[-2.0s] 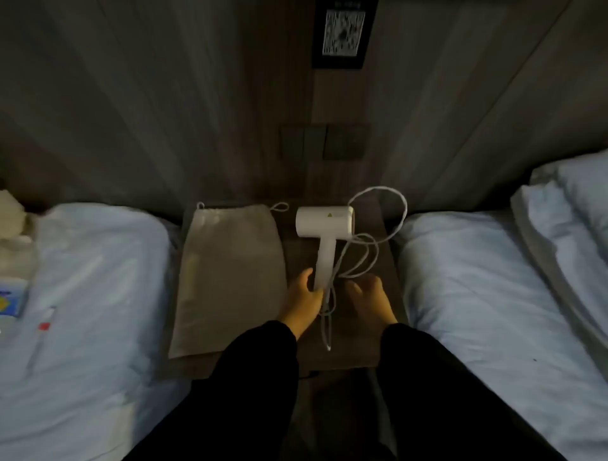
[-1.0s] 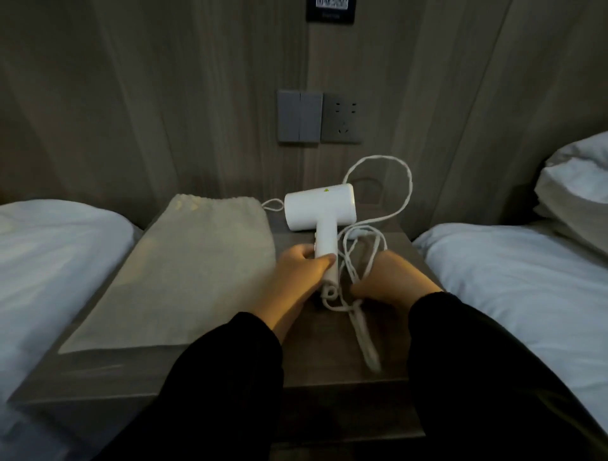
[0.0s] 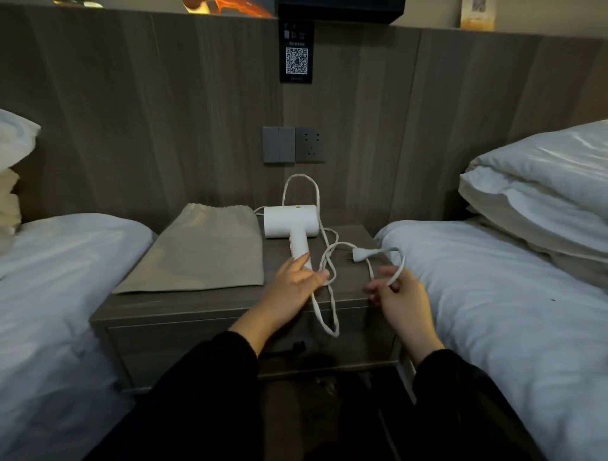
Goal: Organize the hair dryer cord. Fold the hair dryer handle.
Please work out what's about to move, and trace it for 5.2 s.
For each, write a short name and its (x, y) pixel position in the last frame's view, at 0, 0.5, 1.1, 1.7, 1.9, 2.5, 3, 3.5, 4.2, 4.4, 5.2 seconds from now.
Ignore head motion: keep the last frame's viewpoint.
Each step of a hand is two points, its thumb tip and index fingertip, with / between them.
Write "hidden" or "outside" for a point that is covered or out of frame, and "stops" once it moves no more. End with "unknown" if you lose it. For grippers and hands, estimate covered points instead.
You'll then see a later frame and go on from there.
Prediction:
white power cord: (333, 260) (326, 264) (312, 294) (317, 290) (324, 265) (328, 272) (330, 230) (339, 260) (377, 312) (368, 322) (322, 376)
left hand: (327, 267)/(331, 273) (285, 294)/(298, 297) (260, 296)/(282, 295) (302, 295)/(309, 299) (298, 272)/(312, 275) (309, 282)/(314, 279) (275, 265)/(287, 269) (278, 282)/(284, 285) (282, 283)/(284, 282) (274, 291)/(278, 286) (249, 282)/(253, 264)
right hand: (383, 284)/(376, 273) (394, 301)/(373, 290) (385, 297)/(370, 332) (333, 306)/(330, 322) (356, 268)/(353, 296) (388, 275)/(390, 302) (357, 292)/(359, 325) (331, 232)/(337, 261) (391, 293)/(396, 301) (368, 254)/(383, 266) (281, 252)/(287, 263)

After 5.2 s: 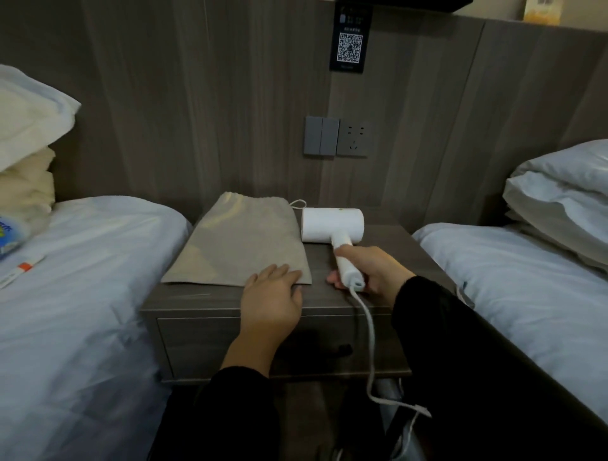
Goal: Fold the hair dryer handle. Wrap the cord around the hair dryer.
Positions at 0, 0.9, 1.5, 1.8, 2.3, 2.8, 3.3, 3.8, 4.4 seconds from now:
white folding hair dryer: (337, 234) (324, 309) (319, 336) (317, 310) (319, 332) (331, 337) (375, 379) (360, 354) (353, 306)
white power cord: (371, 382) outside outside outside outside outside outside outside (400, 306)
left hand: (300, 280)/(301, 261) (337, 317)/(316, 277) (321, 333)/(304, 302) (322, 303)/(294, 282) (316, 299)/(288, 283) (313, 306)/(287, 300) (340, 427)/(353, 340) (346, 418)/(338, 346) (357, 355)/(333, 330)
right hand: (331, 250)/(335, 262) (394, 353)/(386, 348) (388, 375)/(382, 372) (376, 340)/(379, 364) (388, 338)/(389, 366) (378, 337)/(375, 362) (397, 369)/(392, 360) (457, 307)/(439, 331) (395, 344)/(398, 343)

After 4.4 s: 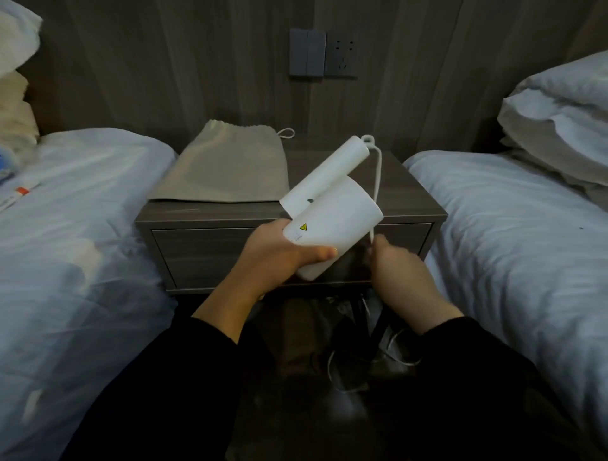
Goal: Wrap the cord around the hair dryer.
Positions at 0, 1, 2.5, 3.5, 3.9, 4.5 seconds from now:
white folding hair dryer: (332, 214) (326, 235) (370, 286) (351, 277) (351, 261) (339, 217)
white power cord: (375, 214) (373, 240) (406, 331) (409, 305) (405, 287) (377, 227)
left hand: (330, 249)/(311, 233) (316, 275)/(298, 232) (333, 315)/(373, 257) (321, 307)/(348, 246) (339, 305)/(337, 221) (338, 263)/(307, 183)
right hand: (369, 246)/(373, 247) (363, 263)/(346, 257) (391, 239)/(399, 265) (407, 232)/(413, 246) (398, 242)/(400, 246) (386, 231)/(359, 247)

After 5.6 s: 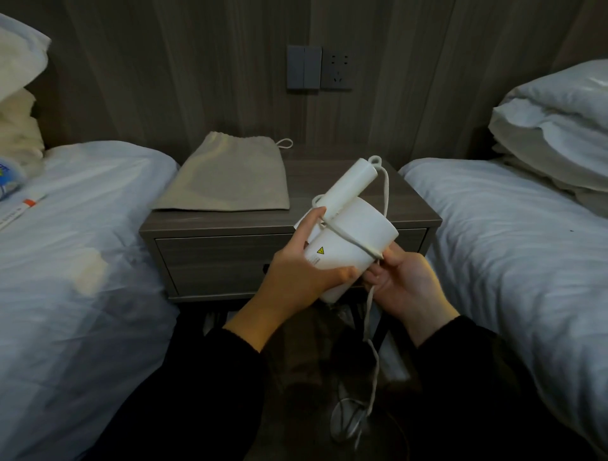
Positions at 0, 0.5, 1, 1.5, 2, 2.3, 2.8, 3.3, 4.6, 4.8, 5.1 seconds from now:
white folding hair dryer: (348, 231) (338, 224) (328, 230) (331, 238) (326, 244) (341, 268) (353, 285) (358, 299) (344, 280) (345, 274) (334, 254)
white power cord: (371, 254) (364, 259) (346, 265) (345, 272) (343, 279) (354, 286) (358, 294) (357, 306) (350, 310) (351, 306) (351, 273)
left hand: (350, 270)/(326, 204) (340, 267)/(319, 199) (328, 269)/(315, 199) (320, 277)/(326, 210) (312, 282)/(323, 216) (322, 303)/(347, 239) (335, 312)/(369, 254) (338, 318)/(373, 266) (328, 320)/(339, 249) (328, 314)/(337, 243) (324, 293)/(320, 227)
right hand: (374, 249)/(363, 231) (368, 253)/(366, 266) (351, 271)/(373, 289) (361, 270)/(361, 279) (379, 293)/(381, 303) (371, 248)/(397, 248) (368, 237)/(370, 237) (365, 249)/(352, 249) (409, 236)/(414, 246) (400, 242)/(404, 252) (373, 262)/(381, 272)

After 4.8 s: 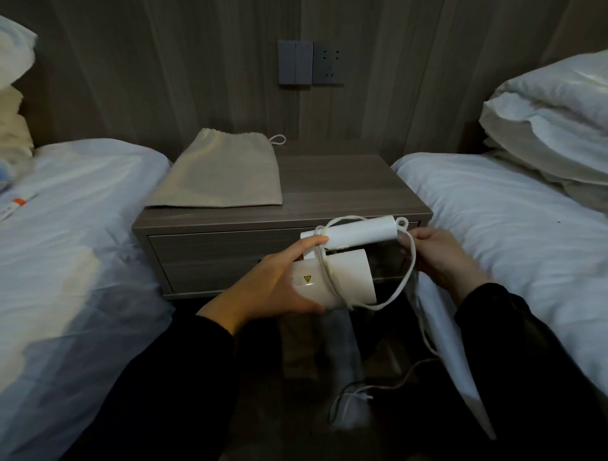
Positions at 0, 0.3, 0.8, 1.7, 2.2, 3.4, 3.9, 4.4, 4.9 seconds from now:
white folding hair dryer: (337, 267) (326, 248) (319, 238) (308, 211) (321, 236) (349, 278) (350, 282) (351, 287) (333, 277)
white power cord: (345, 299) (344, 267) (339, 245) (322, 231) (326, 252) (352, 284) (353, 288) (350, 292) (330, 283)
left hand: (321, 307)/(329, 237) (317, 286)/(312, 221) (319, 263)/(295, 203) (311, 251)/(289, 177) (305, 277)/(320, 210) (330, 306)/(363, 248) (328, 308)/(362, 256) (334, 312)/(365, 251) (311, 306)/(340, 246)
right hand: (392, 236)/(395, 245) (365, 256)/(373, 265) (357, 252)/(359, 266) (335, 256)/(348, 277) (342, 253)/(374, 254) (370, 221)/(365, 222) (369, 231)/(360, 231) (362, 231)/(352, 237) (389, 227)/(390, 228)

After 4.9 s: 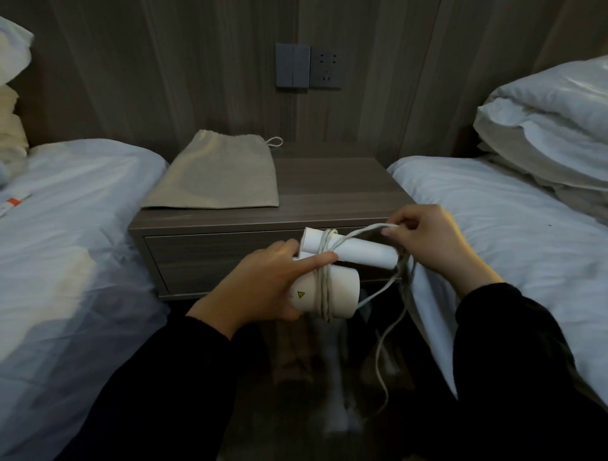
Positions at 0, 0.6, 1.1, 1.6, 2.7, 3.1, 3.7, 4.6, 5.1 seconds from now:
white folding hair dryer: (329, 278) (324, 252) (309, 231) (309, 221) (305, 223) (313, 246) (323, 266) (343, 285) (346, 289)
white power cord: (326, 284) (331, 261) (323, 230) (322, 222) (309, 233) (318, 254) (327, 272) (350, 290) (347, 295)
left hand: (307, 307)/(336, 248) (319, 294)/(316, 221) (315, 257)/(288, 195) (313, 251)/(280, 180) (298, 264)/(293, 192) (304, 279)/(313, 208) (304, 298)/(332, 232) (329, 312)/(359, 250) (331, 318)/(362, 252)
right hand: (384, 229)/(385, 230) (363, 262)/(370, 271) (355, 243)/(361, 259) (345, 248)/(349, 272) (363, 243)/(349, 249) (340, 257)/(351, 255) (362, 243)/(365, 244) (386, 240)/(387, 247) (367, 236)/(388, 253)

